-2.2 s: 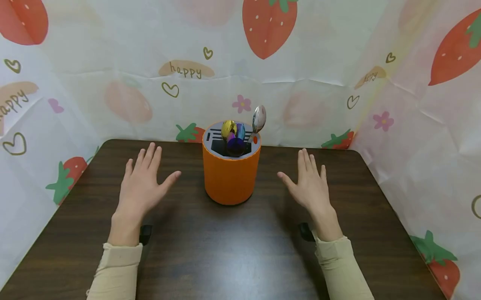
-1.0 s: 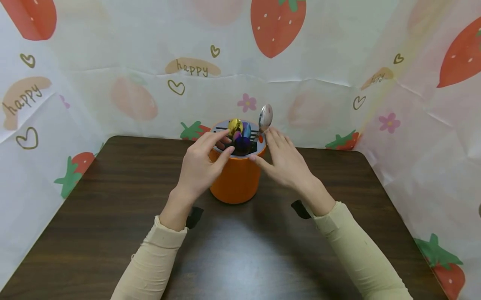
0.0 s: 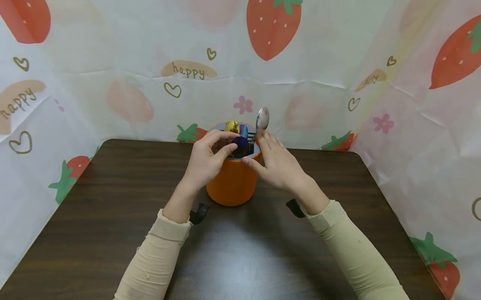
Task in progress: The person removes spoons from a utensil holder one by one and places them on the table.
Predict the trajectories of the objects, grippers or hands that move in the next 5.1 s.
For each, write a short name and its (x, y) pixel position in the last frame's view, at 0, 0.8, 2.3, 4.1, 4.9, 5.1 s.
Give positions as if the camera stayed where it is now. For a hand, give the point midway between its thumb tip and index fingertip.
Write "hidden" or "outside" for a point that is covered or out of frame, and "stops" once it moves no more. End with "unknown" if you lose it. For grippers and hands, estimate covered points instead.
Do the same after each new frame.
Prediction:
dark purple long spoon: (240, 145) (227, 131) (153, 123) (92, 190) (87, 195) (86, 197)
left hand: (235, 142) (221, 129) (133, 105) (113, 166) unknown

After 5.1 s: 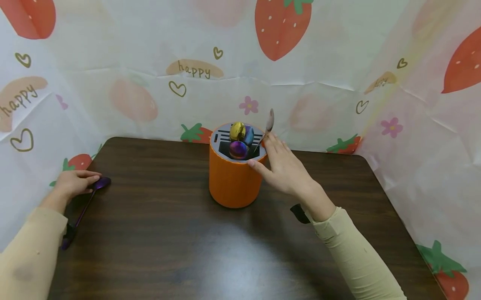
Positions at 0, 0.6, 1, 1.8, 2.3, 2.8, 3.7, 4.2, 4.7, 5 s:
dark purple long spoon: (89, 203) (76, 219) stops
iridescent rainbow long spoon: (238, 149) (238, 149) (238, 149) (238, 149) (238, 149) (238, 149) (240, 150) (237, 142) (230, 133) (221, 129)
left hand: (106, 173) (105, 167) (116, 152) (166, 129) (209, 137) (229, 143) (235, 145) (232, 138) (222, 127) (210, 119)

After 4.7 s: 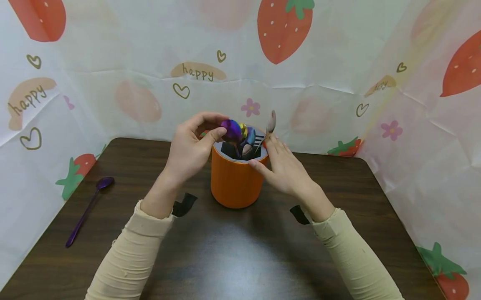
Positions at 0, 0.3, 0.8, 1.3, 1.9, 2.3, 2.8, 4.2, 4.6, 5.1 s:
iridescent rainbow long spoon: (233, 133) (225, 129) (195, 118) (157, 121) (138, 168) (124, 187) (114, 198) (111, 203) stops
left hand: (225, 127) (213, 119) (171, 100) (135, 103) (139, 136) (135, 154) (132, 165) (127, 172) (126, 170) (127, 167)

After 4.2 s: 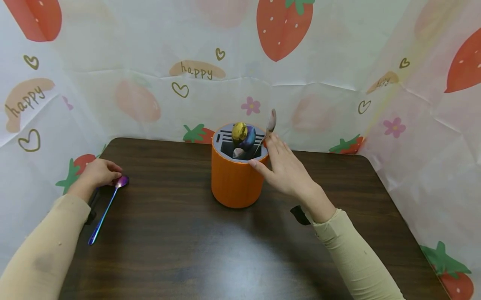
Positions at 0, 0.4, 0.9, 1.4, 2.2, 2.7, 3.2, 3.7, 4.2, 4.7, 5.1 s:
large silver spoon with patterned handle: (271, 128) (271, 128) (271, 128) (271, 128) (271, 128) (271, 128) (271, 128) (270, 128) (265, 129) (256, 126) (252, 120)
left hand: (127, 172) (127, 170) (127, 167) (141, 143) (196, 118) (241, 115) (264, 115) (268, 116) (260, 114) (250, 110) (241, 101)

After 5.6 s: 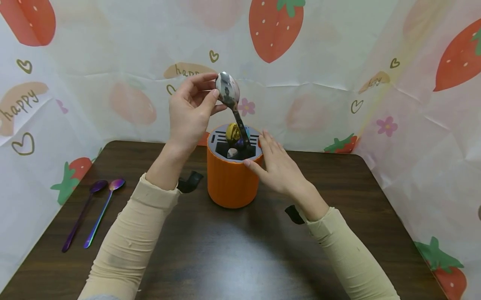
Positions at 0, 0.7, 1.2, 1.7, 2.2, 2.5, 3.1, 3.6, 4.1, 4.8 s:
large silver spoon with patterned handle: (235, 111) (201, 97) (174, 109) (154, 146) (143, 180) (133, 196) (117, 206) stops
left hand: (217, 89) (170, 75) (146, 86) (141, 118) (145, 149) (142, 160) (131, 170) (133, 175) stops

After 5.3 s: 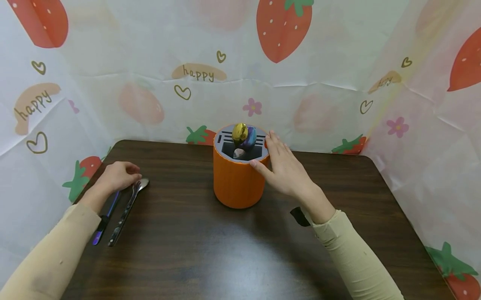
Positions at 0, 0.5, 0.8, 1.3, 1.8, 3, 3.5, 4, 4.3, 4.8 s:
small spoon with pink handle: (239, 153) (239, 153) (239, 153) (239, 153) (239, 153) (241, 147) (235, 142) (223, 134) (209, 127) (180, 129)
left hand: (145, 171) (154, 149) (168, 140) (203, 144) (230, 153) (235, 143) (221, 131) (198, 120) (180, 114) (151, 116)

